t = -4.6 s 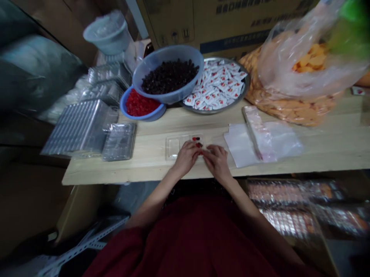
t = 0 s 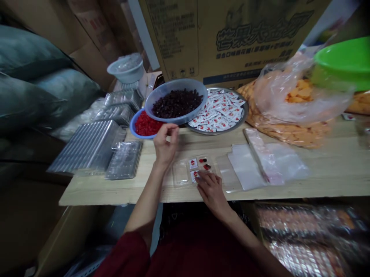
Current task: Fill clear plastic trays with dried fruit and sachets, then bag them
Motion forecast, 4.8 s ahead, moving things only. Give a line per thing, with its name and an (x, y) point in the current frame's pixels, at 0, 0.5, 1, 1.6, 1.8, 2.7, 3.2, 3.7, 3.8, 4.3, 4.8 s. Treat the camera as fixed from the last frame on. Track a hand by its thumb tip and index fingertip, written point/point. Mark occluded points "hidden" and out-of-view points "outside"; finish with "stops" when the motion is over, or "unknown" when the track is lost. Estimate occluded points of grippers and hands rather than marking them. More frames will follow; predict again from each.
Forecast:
orange mango-shaped piece: hidden hidden hidden (319, 88) (291, 95) (181, 168) (181, 163) stops
orange mango-shaped piece: hidden hidden hidden hidden hidden hidden hidden hidden (311, 87) (205, 160) (182, 171)
left hand: (178, 130)/(177, 128) (188, 150)/(189, 145) (186, 168)/(186, 165) (186, 163)/(186, 161) (195, 154)/(195, 150) (179, 171)/(179, 167) (178, 167)/(178, 158) (182, 170)/(183, 165) (181, 169)/(181, 165) (200, 164)/(200, 157) (180, 173)/(177, 170)
right hand: (199, 185)/(194, 179) (307, 86)/(300, 88) (284, 104)/(286, 101) (323, 85)/(338, 84) (300, 100)/(307, 94) (184, 169)/(180, 169) (233, 139)/(228, 134) (297, 93)/(299, 95) (315, 85)/(317, 84) (207, 162)/(202, 151) (184, 176)/(181, 170)

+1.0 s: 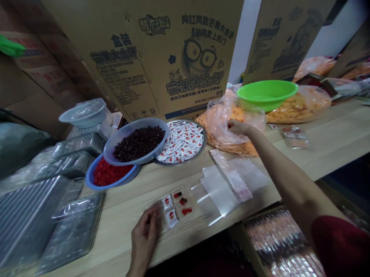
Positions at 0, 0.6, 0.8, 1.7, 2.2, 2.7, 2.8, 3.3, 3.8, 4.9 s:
orange mango-shaped piece: hidden (244, 116) (227, 125) (155, 214) (154, 208) stops
orange mango-shaped piece: hidden hidden hidden hidden hidden hidden (240, 115) (172, 201) (153, 220) (151, 223)
left hand: (157, 214)/(158, 210) (156, 209)/(158, 204) (161, 197)/(163, 190) (151, 221)/(151, 214) (149, 216)/(147, 204) (153, 218)/(154, 211) (151, 218)/(153, 211) (169, 206)/(170, 198) (153, 223)/(149, 220) (72, 228)/(67, 205)
right hand: (228, 129)/(228, 127) (245, 114)/(252, 114) (231, 130)/(234, 125) (159, 214)/(154, 216) (194, 170)/(190, 167) (234, 120)/(237, 120) (241, 114)/(243, 113) (175, 203)/(171, 189) (158, 224)/(154, 217) (180, 213)/(175, 207)

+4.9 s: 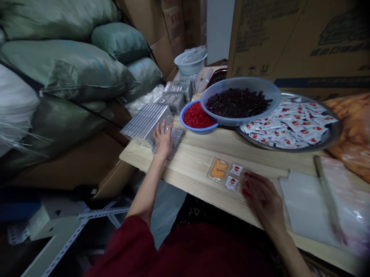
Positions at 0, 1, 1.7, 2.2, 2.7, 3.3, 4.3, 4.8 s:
clear plastic lid: (172, 141) (172, 141) (172, 141) (169, 141) (169, 141) (167, 141) (230, 178) (238, 176)
clear plastic lid: hidden hidden hidden hidden hidden (170, 144) (187, 141) (187, 141)
left hand: (170, 140)/(171, 125) (173, 147)/(174, 149) (174, 147)/(173, 149) (175, 145)/(173, 148) (175, 144)/(174, 147) (173, 144)/(172, 144) (220, 167)/(218, 159) (216, 166)/(213, 164)
right hand: (251, 187)/(246, 179) (255, 194)/(251, 186) (257, 197)/(252, 189) (252, 196)/(248, 188) (251, 197)/(247, 190) (250, 199)/(246, 191) (237, 189)/(235, 178) (263, 174)/(260, 169)

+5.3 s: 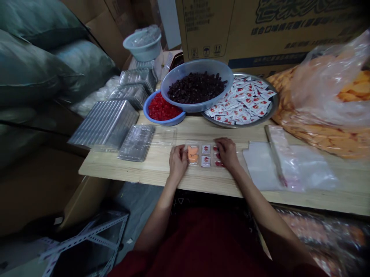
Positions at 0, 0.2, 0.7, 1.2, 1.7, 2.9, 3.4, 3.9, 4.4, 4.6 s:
clear plastic compartment tray: (206, 156) (205, 156) (202, 174) (202, 181) (205, 190) (195, 168) (207, 160) (217, 171) (225, 182) (222, 178)
red dried fruit piece: (219, 164) (218, 166) (215, 184) (217, 193) hidden (214, 169) (229, 160) (237, 173) (243, 186) (240, 186)
white and red sachet: (206, 149) (206, 148) (202, 165) (203, 173) (204, 181) (194, 159) (205, 152) (215, 161) (227, 173) (223, 170)
white and red sachet: (206, 162) (205, 162) (202, 180) (202, 187) (206, 199) (200, 173) (213, 166) (222, 177) (230, 189) (226, 186)
orange mango-shaped piece: (193, 151) (193, 151) (191, 162) (189, 173) (188, 185) (181, 168) (193, 160) (201, 168) (208, 177) (205, 174)
orange mango-shaped piece: (193, 158) (193, 159) (191, 170) (188, 183) (191, 196) (184, 179) (197, 172) (205, 181) (211, 191) (209, 187)
clear plastic lid: (206, 155) (205, 155) (202, 173) (202, 180) (205, 191) (196, 167) (209, 160) (219, 170) (228, 182) (224, 178)
clear cellophane bag: hidden hidden (242, 169) (242, 169) (242, 169) (239, 171) (237, 165) (240, 169) (244, 177) (239, 177)
left hand: (185, 151)/(186, 146) (186, 155)/(190, 145) (192, 167)/(194, 155) (181, 189)/(179, 183) (192, 196)/(190, 192) (186, 170)/(187, 162) (199, 163)/(199, 155) (209, 172)/(206, 163) (219, 184)/(216, 170) (215, 180)/(212, 167)
right hand: (218, 143)/(214, 142) (216, 147)/(212, 145) (211, 169)/(205, 163) (216, 178)/(208, 170) (216, 184)/(208, 179) (240, 172)/(245, 177) (242, 172)/(244, 177) (249, 169)/(251, 173) (257, 169)/(256, 168) (252, 171)/(251, 166)

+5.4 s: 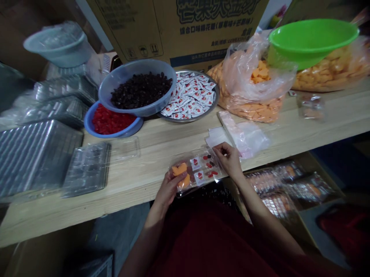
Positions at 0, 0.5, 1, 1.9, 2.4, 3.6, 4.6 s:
clear plastic compartment tray: (196, 171) (197, 168) (194, 171) (187, 163) (193, 177) (222, 156) (194, 142)
red dried fruit piece: (212, 174) (215, 171) (211, 171) (204, 156) hidden hidden hidden
white and red sachet: (195, 162) (195, 160) (191, 161) (182, 156) (189, 169) hidden hidden
white and red sachet: (200, 177) (201, 173) (198, 175) (193, 166) (200, 180) hidden hidden
orange mango-shaped piece: (179, 168) (181, 168) (177, 170) (170, 172) (178, 182) hidden hidden
orange mango-shaped piece: (184, 182) (187, 180) (184, 183) (182, 181) (188, 191) hidden hidden
clear plastic lid: (196, 170) (197, 168) (194, 170) (187, 163) (193, 176) (222, 155) (194, 141)
clear cellophane bag: (206, 165) (206, 164) (201, 165) (193, 160) (195, 174) (222, 156) (195, 143)
left hand: (187, 173)/(184, 163) (190, 170)/(187, 163) (184, 173)/(182, 165) (180, 170)/(173, 161) (187, 182)/(181, 173) (201, 156)/(213, 158) (186, 149)/(179, 134)
right hand: (215, 149)/(215, 151) (215, 155)/(213, 157) (212, 156)/(208, 153) (218, 164)/(216, 154) (212, 168)/(210, 158) (205, 165)/(201, 167) (213, 145)/(203, 137)

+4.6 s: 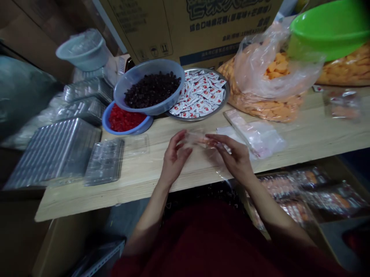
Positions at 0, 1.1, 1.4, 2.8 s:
clear plastic compartment tray: (199, 142) (299, 218) outside (287, 212)
clear plastic lid: (199, 141) (300, 217) outside (287, 212)
clear cellophane bag: (201, 143) (299, 218) outside (287, 212)
left hand: (191, 149)/(185, 133) (296, 201)/(294, 188) (251, 177)/(248, 170) (234, 172)/(229, 169)
right hand: (218, 146)/(209, 137) (331, 238)/(317, 223) outside (301, 202)/(310, 200)

